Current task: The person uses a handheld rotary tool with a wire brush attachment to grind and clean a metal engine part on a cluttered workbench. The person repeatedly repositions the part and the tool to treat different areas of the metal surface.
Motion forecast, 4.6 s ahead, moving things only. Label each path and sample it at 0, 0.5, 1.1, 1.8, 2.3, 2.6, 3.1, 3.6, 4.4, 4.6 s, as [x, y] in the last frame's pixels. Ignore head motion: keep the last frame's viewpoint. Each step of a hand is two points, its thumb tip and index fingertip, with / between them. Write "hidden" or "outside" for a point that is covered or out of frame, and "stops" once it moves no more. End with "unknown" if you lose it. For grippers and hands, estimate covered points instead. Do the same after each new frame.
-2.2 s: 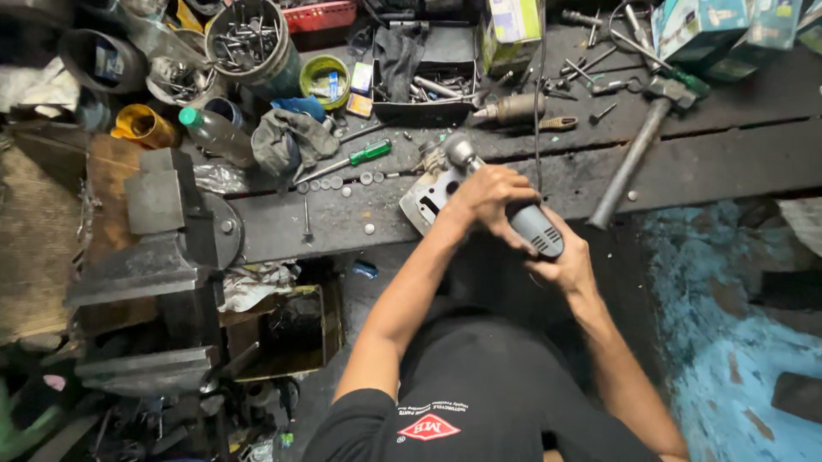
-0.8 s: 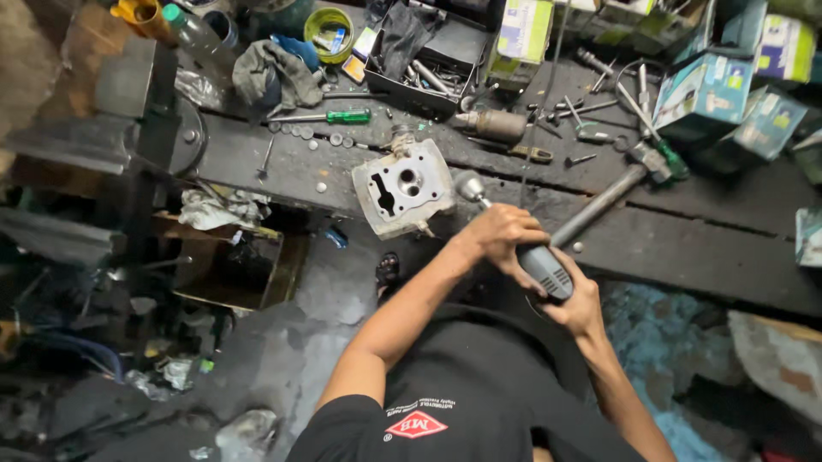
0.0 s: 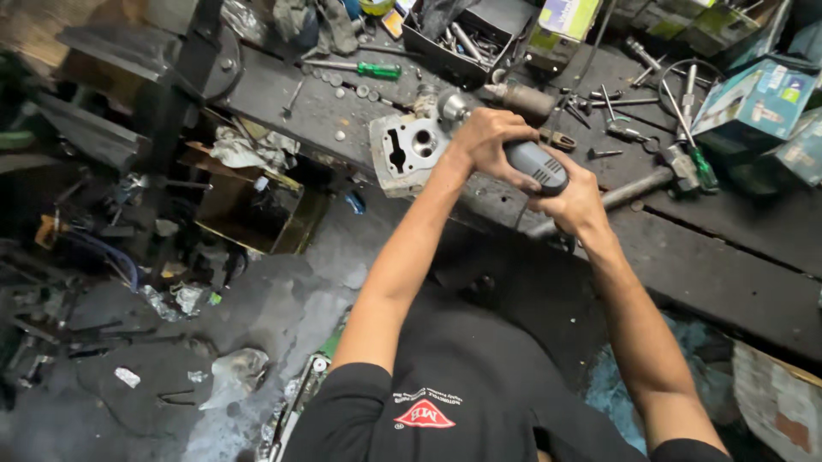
grey corded power drill: [527, 159] [522, 205] [501, 242] [493, 257] [486, 256] [480, 254] [467, 252] [455, 235] [451, 173] [455, 166]
large wire cup brush: [451, 105] [447, 141] [427, 175] [426, 181] [411, 194] [402, 195] [388, 195] [373, 179] [363, 155] [352, 171]
left hand: [535, 185]/[534, 136] [522, 229]/[525, 180] [499, 269]/[501, 218] [486, 284]/[494, 235] [489, 277]/[489, 227] [484, 277]/[481, 227] [471, 278]/[464, 227] [461, 267]/[453, 217] [462, 191]/[441, 153] [462, 176]/[440, 145]
right hand: [532, 204]/[541, 151] [525, 248]/[536, 191] [505, 282]/[515, 228] [494, 296]/[506, 242] [495, 293]/[502, 236] [489, 290]/[495, 235] [476, 291]/[478, 234] [473, 280]/[471, 223] [476, 214]/[464, 174] [480, 200]/[467, 181]

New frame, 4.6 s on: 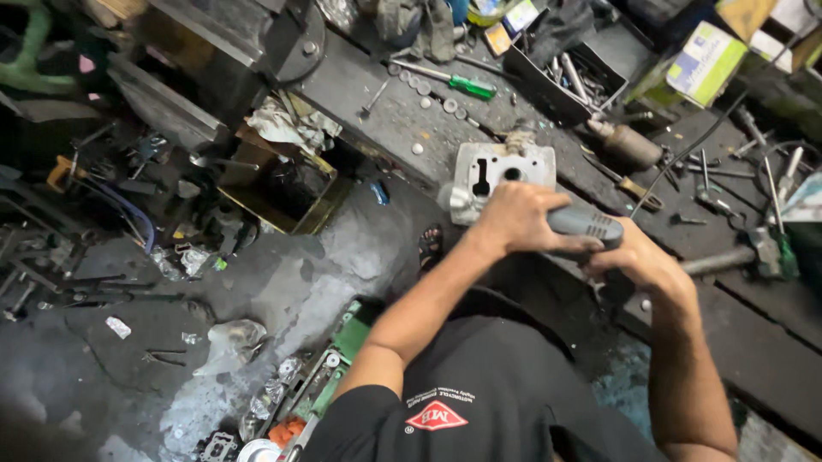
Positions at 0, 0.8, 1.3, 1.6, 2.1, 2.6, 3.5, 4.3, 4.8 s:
grey corded power drill: [572, 222] [577, 176] [583, 213] [586, 230] [610, 227] [617, 252] [609, 256] [648, 296] [619, 301]
large wire cup brush: [452, 198] [471, 138] [462, 192] [472, 191] [503, 169] [507, 193] [500, 198] [565, 198] [546, 200]
left hand: [590, 242]/[564, 197] [600, 213]/[569, 172] [603, 227]/[575, 183] [605, 245]/[576, 202] [633, 269]/[606, 219] [638, 279]/[615, 228] [626, 285]/[610, 233] [657, 324]/[658, 275] [622, 329]/[626, 277]
right hand: [589, 263]/[573, 236] [605, 229]/[600, 212] [603, 246]/[592, 231] [599, 263]/[590, 248] [620, 281]/[613, 272] [625, 289]/[616, 265] [615, 304]/[606, 256] [636, 342]/[643, 308] [610, 340]/[623, 290]

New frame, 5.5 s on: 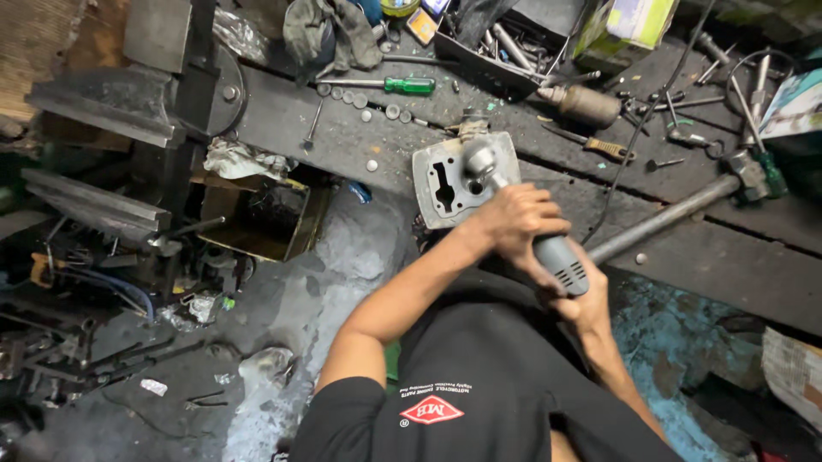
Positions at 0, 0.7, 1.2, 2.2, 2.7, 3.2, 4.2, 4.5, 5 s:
grey corded power drill: [551, 253] [540, 250] [541, 254] [582, 288] [599, 280] [662, 282] [613, 255] [571, 251] [535, 246]
large wire cup brush: [478, 157] [463, 158] [456, 173] [500, 205] [513, 202] [563, 188] [655, 122] [648, 130] [584, 144]
left hand: [551, 289]/[557, 230] [537, 287]/[547, 224] [557, 289]/[550, 227] [595, 327]/[593, 271] [615, 317]/[604, 265] [678, 327]/[668, 264] [603, 209]/[606, 206] [603, 214]/[599, 214] [553, 216]/[558, 217]
right hand: [545, 292]/[558, 239] [532, 290]/[543, 235] [540, 290]/[549, 233] [579, 322]/[592, 265] [602, 319]/[602, 262] [654, 322]/[662, 263] [591, 320]/[627, 265] [553, 304]/[610, 259] [574, 260]/[589, 242]

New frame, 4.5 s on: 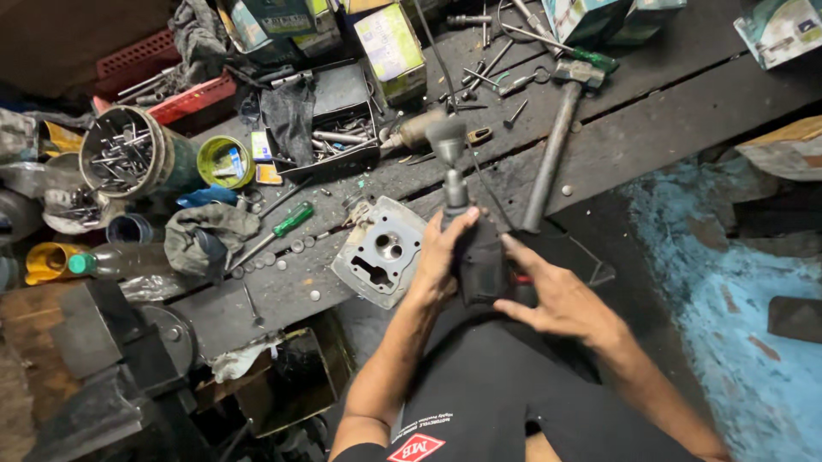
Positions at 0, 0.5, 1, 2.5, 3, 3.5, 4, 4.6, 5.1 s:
grey corded power drill: [478, 257] [451, 274] [474, 274] [510, 218] [508, 212] [506, 200] [506, 202] [515, 199] [511, 198]
large wire cup brush: [446, 136] [420, 178] [434, 190] [452, 213] [438, 200] [463, 149] [466, 158] [454, 165] [449, 155]
metal-handled sledge hammer: [557, 136] [557, 136] [573, 136] [653, 117] stops
metal chuck key: [482, 78] [482, 78] [482, 78] [482, 78] [482, 78] [500, 86] [525, 140] [494, 158] [481, 156]
left hand: [474, 213]/[478, 210] [441, 245]/[451, 237] [464, 254]/[464, 238] [501, 189]/[501, 196] [482, 177]/[475, 185] [494, 175]/[471, 157] [484, 191]/[473, 166] [483, 183]/[468, 175] [485, 174]/[466, 162]
right hand: [500, 307]/[506, 241] [504, 245]/[504, 221] [559, 201]/[554, 171] [534, 227]/[534, 209] [518, 176]/[511, 170] [509, 91]/[499, 78] [532, 135]/[527, 138] [499, 151]/[493, 156] [472, 131]/[478, 147]

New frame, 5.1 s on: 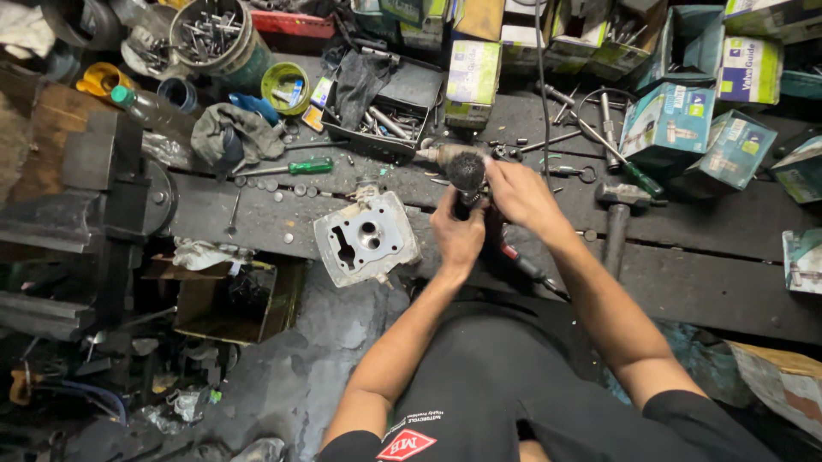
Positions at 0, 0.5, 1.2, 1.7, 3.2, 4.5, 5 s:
grey corded power drill: [493, 234] [494, 227] [488, 225] [482, 225] [477, 209] stops
large wire cup brush: [466, 171] [470, 167] [477, 167] [466, 174] [509, 94] stops
small wire brush bit: [563, 171] [563, 171] [563, 171] [563, 171] [563, 171] [551, 162] [505, 158]
metal chuck key: [488, 184] [495, 182] [504, 181] [508, 174] [521, 135] [561, 126] [561, 126]
left hand: [481, 201]/[471, 181] [482, 191]/[471, 164] [474, 199]/[468, 176] [467, 200]/[462, 180] [452, 207]/[454, 184] [447, 190]/[463, 178] [448, 186]/[469, 179]
right hand: [488, 156]/[491, 174] [489, 140]/[493, 167] [502, 173]/[493, 174] [503, 181]/[513, 186] [513, 143]/[523, 121] [559, 170]/[562, 150] [499, 164]/[497, 152]

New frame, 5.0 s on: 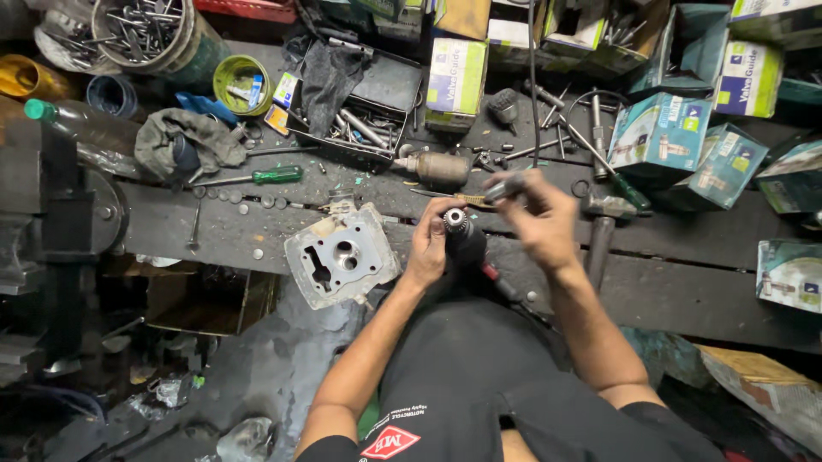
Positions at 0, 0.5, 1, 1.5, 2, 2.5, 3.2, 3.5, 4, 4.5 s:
small wire brush bit: [503, 189] [457, 206] [458, 202] [440, 213] [436, 227] [434, 231] [426, 228] [413, 222] [436, 214] [439, 210]
metal chuck key: [561, 140] [561, 140] [561, 140] [561, 140] [561, 140] [561, 140] [561, 140] [561, 140] [560, 133] [517, 209]
left hand: [439, 221]/[462, 205] [448, 217]/[461, 202] [455, 215]/[468, 207] [447, 228]/[457, 221] [445, 235]/[456, 225] [448, 237]/[454, 227] [457, 246]/[453, 214] [450, 249]/[450, 217] [451, 241]/[458, 216] [458, 238]/[456, 211]
right hand: [497, 199]/[495, 184] [461, 222]/[455, 199] [485, 278]/[491, 255] [484, 271]/[484, 240] [482, 273]/[482, 237] [481, 270]/[479, 238] [476, 269]/[477, 239] [475, 268]/[472, 235] [560, 142]/[573, 133] [526, 213]/[530, 209]

